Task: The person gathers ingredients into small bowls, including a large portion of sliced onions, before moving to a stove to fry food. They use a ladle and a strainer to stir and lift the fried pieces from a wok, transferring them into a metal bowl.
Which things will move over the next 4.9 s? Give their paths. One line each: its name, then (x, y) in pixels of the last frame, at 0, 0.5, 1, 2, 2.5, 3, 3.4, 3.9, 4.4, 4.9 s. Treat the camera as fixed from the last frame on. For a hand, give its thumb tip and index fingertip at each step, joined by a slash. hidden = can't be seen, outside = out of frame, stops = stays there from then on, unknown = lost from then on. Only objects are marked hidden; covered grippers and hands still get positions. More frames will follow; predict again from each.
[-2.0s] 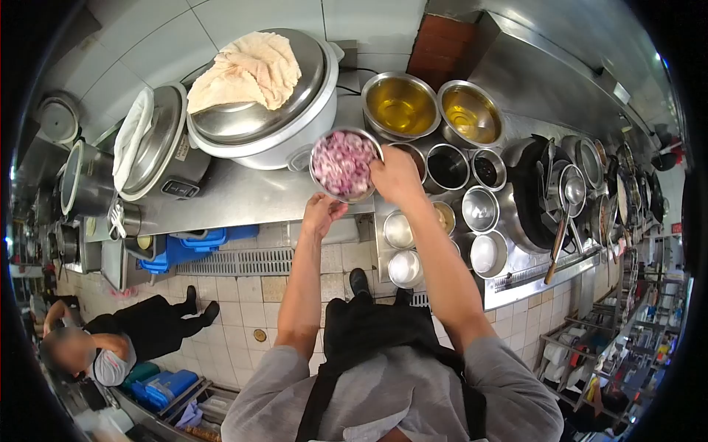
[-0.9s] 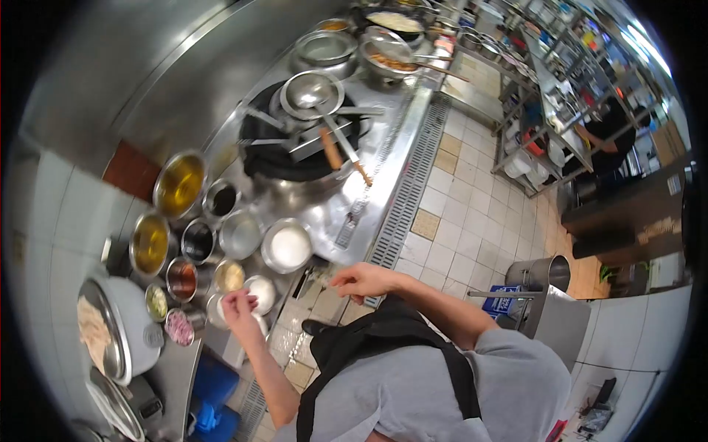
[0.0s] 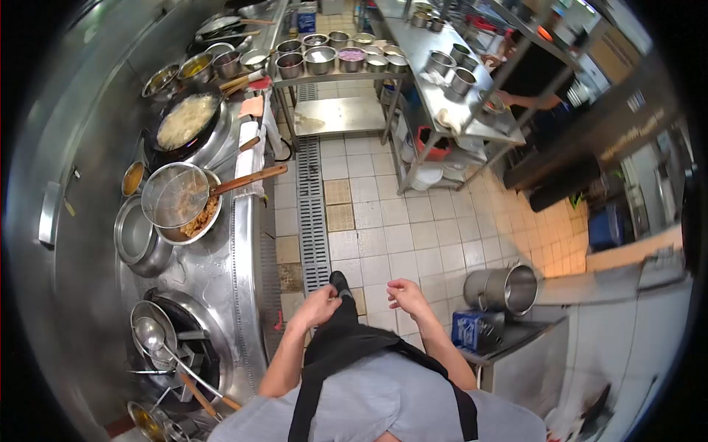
mesh strainer with wooden handle: (179, 194) (179, 194) (179, 194) (178, 197) (173, 184) (151, 144) (155, 136) (156, 134) (158, 137) (164, 121)
long-handled steel ladle: (226, 160) (226, 160) (226, 160) (195, 157) (187, 99) (193, 75) (194, 92) (196, 79) (191, 95) (203, 93)
left hand: (339, 297)/(334, 292) (336, 134)/(331, 132) (270, 112)/(273, 119) (248, 164)/(248, 165) (232, 147)/(235, 146) (208, 112)/(201, 121) (211, 105)/(198, 116) (217, 109)/(200, 116) (211, 108)/(203, 115) (218, 103)/(202, 110)
right hand: (388, 285)/(387, 282) (341, 136)/(343, 135) (268, 100)/(269, 110) (209, 130)/(212, 132) (234, 67)/(229, 72) (221, 61)/(221, 60) (214, 84)/(217, 84) (221, 68)/(219, 68) (212, 80)/(212, 82) (234, 78)/(232, 79)

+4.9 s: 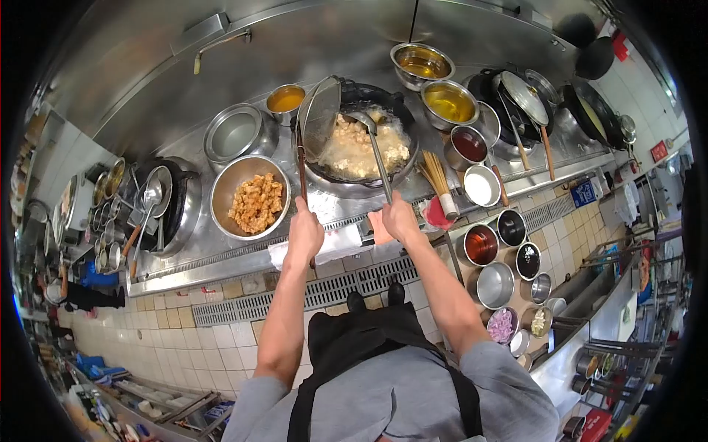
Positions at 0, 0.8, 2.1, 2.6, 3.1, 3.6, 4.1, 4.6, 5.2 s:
mesh strainer with wooden handle: (316, 124) (331, 122) (333, 117) (320, 124) (342, 133) (340, 127) (339, 132) stops
long-handled steel ladle: (377, 155) (402, 163) (370, 160) (373, 144) (383, 134) (364, 138) (387, 134) (382, 140) (372, 160)
left hand: (310, 218)/(297, 198) (324, 192)/(323, 186) (354, 200)/(343, 193) (333, 194)/(333, 193) (350, 197)/(352, 196) (348, 184)/(347, 187) (349, 190)/(348, 192) (352, 193)/(351, 196) (350, 197)/(349, 198)
right hand: (387, 205)/(393, 198) (445, 203)/(444, 191) (375, 181)/(378, 185) (405, 164)/(394, 166) (411, 174)/(414, 160) (402, 172)/(402, 155) (425, 180)/(426, 159) (426, 198)/(427, 173) (417, 204)/(416, 185)

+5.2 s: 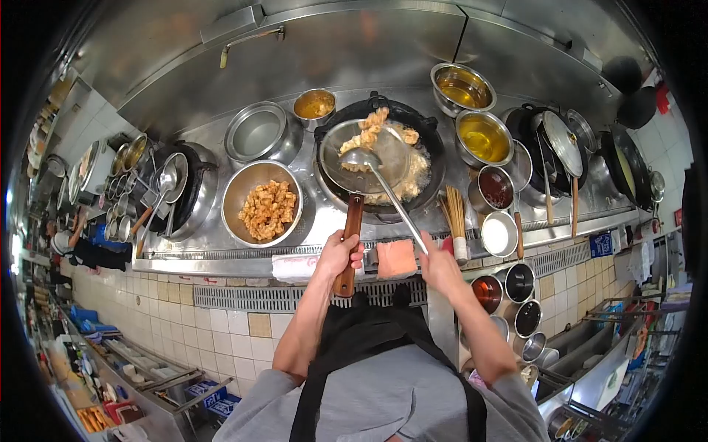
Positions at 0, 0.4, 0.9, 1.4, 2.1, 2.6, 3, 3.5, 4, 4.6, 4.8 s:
mesh strainer with wooden handle: (362, 161) (356, 157) (337, 102) (260, 86) (268, 91) (281, 98) (334, 109) (345, 135) (351, 150) (351, 136) (361, 156)
long-handled steel ladle: (389, 193) (396, 178) (405, 137) (317, 98) (295, 79) (315, 84) (391, 126) (450, 164) (408, 186) (415, 181) (399, 169)
left hand: (356, 236)/(356, 236) (353, 234)/(351, 234) (329, 195)/(320, 187) (271, 158)/(262, 150) (279, 137)/(278, 136) (286, 142)/(287, 144) (321, 182)/(320, 181) (343, 230)/(331, 217) (359, 224)/(356, 223) (351, 218)/(349, 217) (355, 224)/(356, 225)
right hand: (423, 256)/(428, 234) (423, 243)/(428, 222) (421, 193)/(426, 177) (321, 128)/(326, 127) (307, 102)/(311, 102) (335, 127)/(341, 110) (410, 180)/(416, 159) (458, 214)/(465, 197) (418, 206)/(416, 205) (429, 215)/(427, 213) (414, 216)/(420, 193)

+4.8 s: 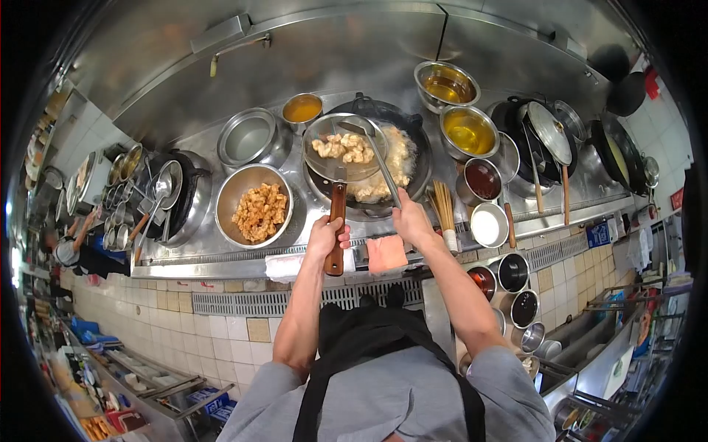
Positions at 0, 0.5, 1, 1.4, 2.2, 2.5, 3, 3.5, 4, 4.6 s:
mesh strainer with wooden handle: (344, 152) (343, 161) (350, 165) (345, 168) (348, 166) (340, 167) (346, 161) (344, 167) (344, 162) (345, 157)
long-handled steel ladle: (382, 164) (382, 174) (387, 176) (371, 194) (380, 181) (392, 181) (384, 182) (372, 184) (384, 173) (388, 169)
left hand: (341, 218)/(342, 219) (341, 225)/(341, 226) (344, 234)/(345, 235) (344, 235)/(344, 236) (343, 239)/(343, 239) (339, 240)/(339, 240) (340, 234)/(340, 234) (343, 238)/(341, 237) (340, 235)/(340, 235) (344, 230)/(344, 230)
right hand: (398, 208)/(403, 186) (405, 224)/(409, 202) (416, 244)/(420, 218) (398, 246)/(399, 230) (399, 230)/(403, 208) (421, 246)/(425, 219) (401, 235)/(406, 217) (402, 225)/(401, 201) (410, 236)/(415, 209) (411, 229)/(416, 202)

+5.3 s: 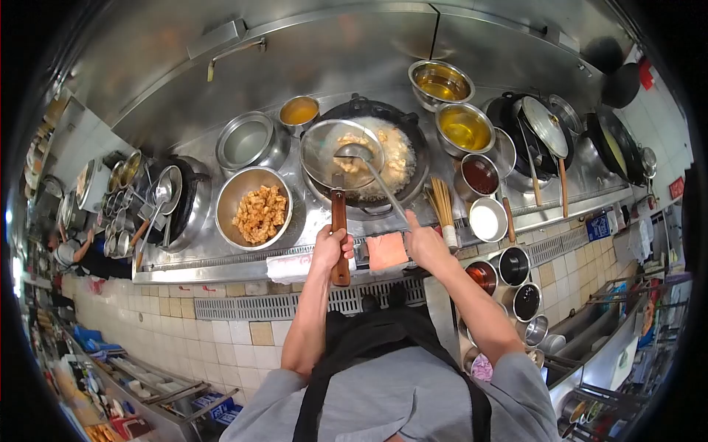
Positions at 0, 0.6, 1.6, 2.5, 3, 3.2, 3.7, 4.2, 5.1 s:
mesh strainer with wooden handle: (342, 158) (350, 162) (338, 160) (340, 155) (340, 158) (333, 159) (325, 129) (340, 154) (357, 154)
long-handled steel ladle: (382, 183) (374, 171) (377, 172) (388, 175) (370, 177) (371, 182) (425, 164) (422, 191) (431, 183)
left hand: (344, 230)/(342, 229) (351, 232)/(350, 231) (341, 227)/(340, 226) (339, 228)/(339, 228) (338, 228)/(337, 227) (335, 228)/(333, 228) (318, 223)/(306, 203) (345, 254)/(331, 238) (370, 225)/(367, 222)
right hand: (409, 233)/(410, 209) (387, 215)/(393, 197) (396, 214)/(399, 194) (401, 215)/(407, 193) (400, 225)/(400, 204) (389, 226)/(393, 207) (432, 210)/(440, 194) (423, 233)/(422, 226) (432, 222)/(432, 224)

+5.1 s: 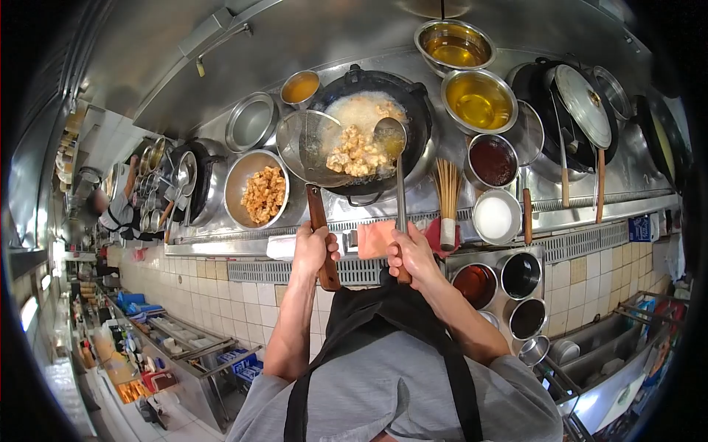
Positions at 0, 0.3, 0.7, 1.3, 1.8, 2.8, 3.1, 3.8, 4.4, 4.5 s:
mesh strainer with wooden handle: (314, 151) (308, 142) (299, 114) (287, 117) (275, 131) (298, 139) (288, 148) (302, 147) stops
long-handled steel ladle: (399, 182) (392, 169) (363, 164) (338, 163) (316, 159) (362, 197) (340, 194) (308, 156) (342, 158) (337, 163)
left hand: (326, 229)/(324, 225) (319, 216)/(318, 214) (317, 197)/(316, 194) (308, 207)/(302, 199) (296, 195)/(294, 191) (313, 235)/(307, 223) (304, 232)/(298, 224) (307, 218)/(311, 217) stops
right hand: (394, 231)/(395, 232) (387, 217)/(389, 216) (354, 201)/(360, 203) (335, 190)/(343, 193) (316, 193)/(323, 182) (341, 231)/(348, 232) (339, 230)/(343, 233) (327, 212)/(336, 184) (366, 212)/(376, 190) (359, 218)/(370, 194)

